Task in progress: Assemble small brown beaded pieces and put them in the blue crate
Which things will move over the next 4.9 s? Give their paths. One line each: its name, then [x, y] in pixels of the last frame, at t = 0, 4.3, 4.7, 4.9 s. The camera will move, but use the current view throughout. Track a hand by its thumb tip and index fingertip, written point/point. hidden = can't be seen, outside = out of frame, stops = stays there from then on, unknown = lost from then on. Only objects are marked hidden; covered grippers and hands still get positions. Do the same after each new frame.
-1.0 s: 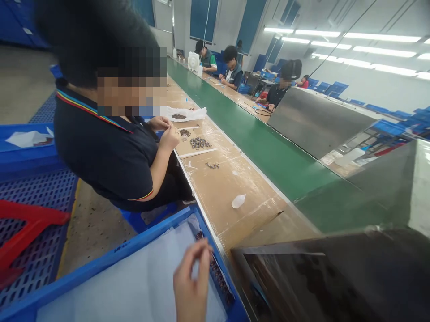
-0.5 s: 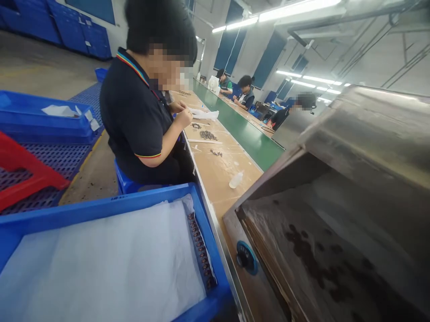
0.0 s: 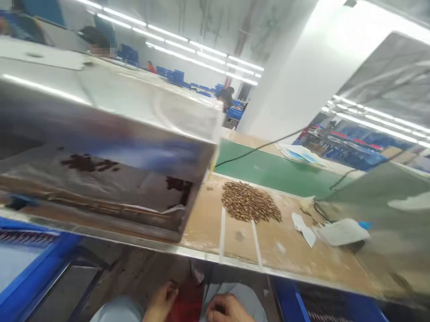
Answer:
right hand: outside [262, 215]/[259, 218] [276, 223]/[270, 223] [280, 223]/[272, 222]

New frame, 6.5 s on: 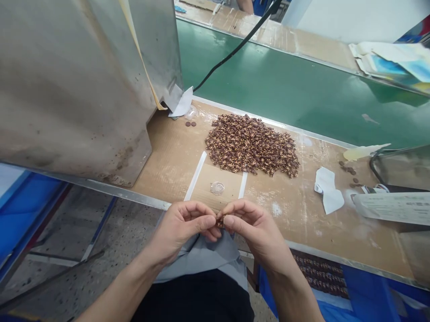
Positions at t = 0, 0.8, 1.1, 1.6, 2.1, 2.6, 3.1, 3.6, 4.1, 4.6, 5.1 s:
small round brown disc: [218, 219] hidden hidden hidden hidden hidden [190, 179] [189, 179] [189, 178] [195, 191] [209, 204]
small brown and gold beaded piece: [222, 220] [239, 188] [219, 189] [214, 189] [216, 186] [215, 187] [218, 185] [217, 183] [223, 181] [230, 185] [224, 199]
left hand: [221, 219]/[217, 221] [194, 176]/[196, 170] [191, 178]/[195, 172] [188, 180]/[193, 173] [188, 180]/[194, 173] [189, 179]/[194, 173] [189, 179]/[194, 173] [189, 179]/[194, 173] [188, 179]/[193, 172] [193, 191]/[198, 186] [207, 201]/[212, 202]
right hand: [221, 218]/[222, 215] [244, 190]/[244, 188] [226, 187]/[223, 187] [222, 187]/[215, 188] [223, 185]/[219, 185] [222, 186]/[217, 187] [224, 183]/[219, 184] [224, 181]/[218, 182] [230, 180]/[226, 179] [236, 186]/[232, 184] [231, 198]/[228, 196]

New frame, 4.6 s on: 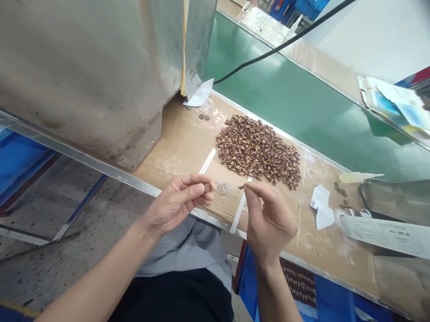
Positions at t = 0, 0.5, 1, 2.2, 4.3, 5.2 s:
small round brown disc: [207, 187] [220, 203] [226, 207] [226, 209] [278, 195] [281, 197]
small brown and gold beaded piece: [242, 187] [238, 200] [237, 203] [233, 207] [279, 196] [283, 197]
left hand: [207, 187]/[209, 182] [221, 200]/[222, 201] [225, 203]/[219, 203] [225, 205]/[219, 202] [193, 171]/[194, 169] [199, 180]/[199, 177]
right hand: [247, 189]/[245, 186] [245, 201]/[244, 198] [240, 203]/[241, 200] [236, 207]/[239, 207] [286, 199]/[280, 194] [289, 202]/[284, 198]

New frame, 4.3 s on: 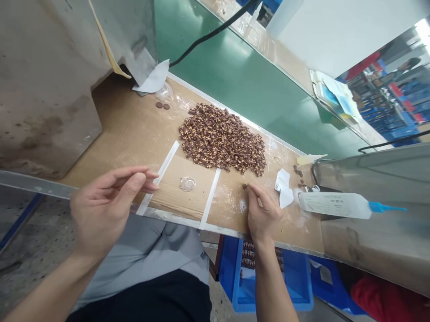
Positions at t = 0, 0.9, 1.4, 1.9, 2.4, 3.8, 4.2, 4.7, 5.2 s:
small round brown disc: [245, 186] [247, 187] [234, 233] [241, 233] [244, 236] [255, 231] [254, 231] [258, 230] [260, 232]
small brown and gold beaded piece: [246, 186] [248, 187] [238, 230] [244, 231] [247, 235] [259, 227] [258, 229] [264, 232] [265, 233]
left hand: [145, 172]/[148, 169] [152, 182]/[154, 178] [235, 237]/[231, 255] [242, 236]/[233, 258] [245, 240]/[236, 263] [250, 236]/[256, 251] [250, 230]/[249, 241] [260, 235]/[251, 222] [262, 237]/[256, 228]
right hand: [251, 188]/[247, 185] [254, 191]/[250, 188] [250, 229]/[250, 230] [254, 232]/[257, 234] [259, 237]/[265, 241] [272, 230]/[278, 231] [273, 229]/[280, 231] [274, 236]/[295, 241] [276, 236]/[293, 241]

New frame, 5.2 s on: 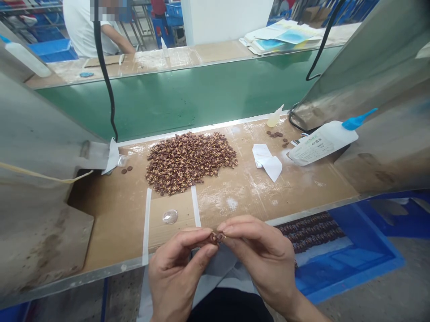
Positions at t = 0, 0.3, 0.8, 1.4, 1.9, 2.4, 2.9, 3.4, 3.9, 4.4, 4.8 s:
small round brown disc: [215, 238] [214, 235] [241, 183] [240, 183] [239, 183] [241, 184] [240, 184] [220, 221] [219, 226] [221, 226] [227, 227]
small brown and gold beaded piece: [220, 236] [218, 234] [242, 183] [242, 183] [241, 182] [241, 184] [242, 184] [222, 217] [221, 223] [223, 224] [228, 225]
left hand: [215, 243]/[210, 236] [212, 240]/[209, 233] [217, 240]/[219, 235] [214, 247]/[218, 243] [215, 247]/[220, 243] [215, 244]/[220, 241] [216, 246]/[221, 242] [219, 231]/[225, 243] [220, 233]/[227, 242] [219, 231]/[224, 245] [223, 228]/[226, 244]
right hand: [223, 236]/[222, 238] [222, 232]/[219, 234] [248, 183]/[240, 182] [257, 186]/[252, 180] [245, 184]/[238, 184] [246, 184]/[240, 185] [247, 184]/[240, 184] [226, 216]/[221, 214] [224, 222]/[221, 224] [225, 224]/[226, 222] [231, 223]/[233, 223]

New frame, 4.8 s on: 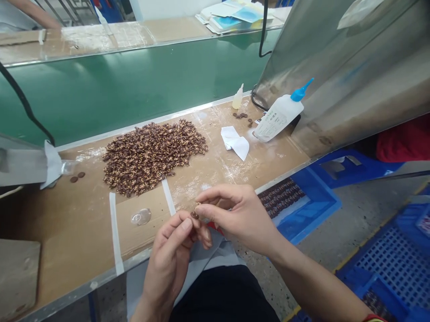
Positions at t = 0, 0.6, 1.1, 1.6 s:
small round brown disc: [195, 215] [208, 210] hidden hidden
small brown and gold beaded piece: [196, 212] [209, 207] hidden hidden
left hand: [191, 216]/[197, 231] [193, 212]/[197, 227] [204, 231]/[206, 244] [205, 228]/[207, 241]
right hand: [194, 210]/[198, 209] [205, 205]/[205, 203] [279, 211]/[280, 213] [271, 224]/[275, 221]

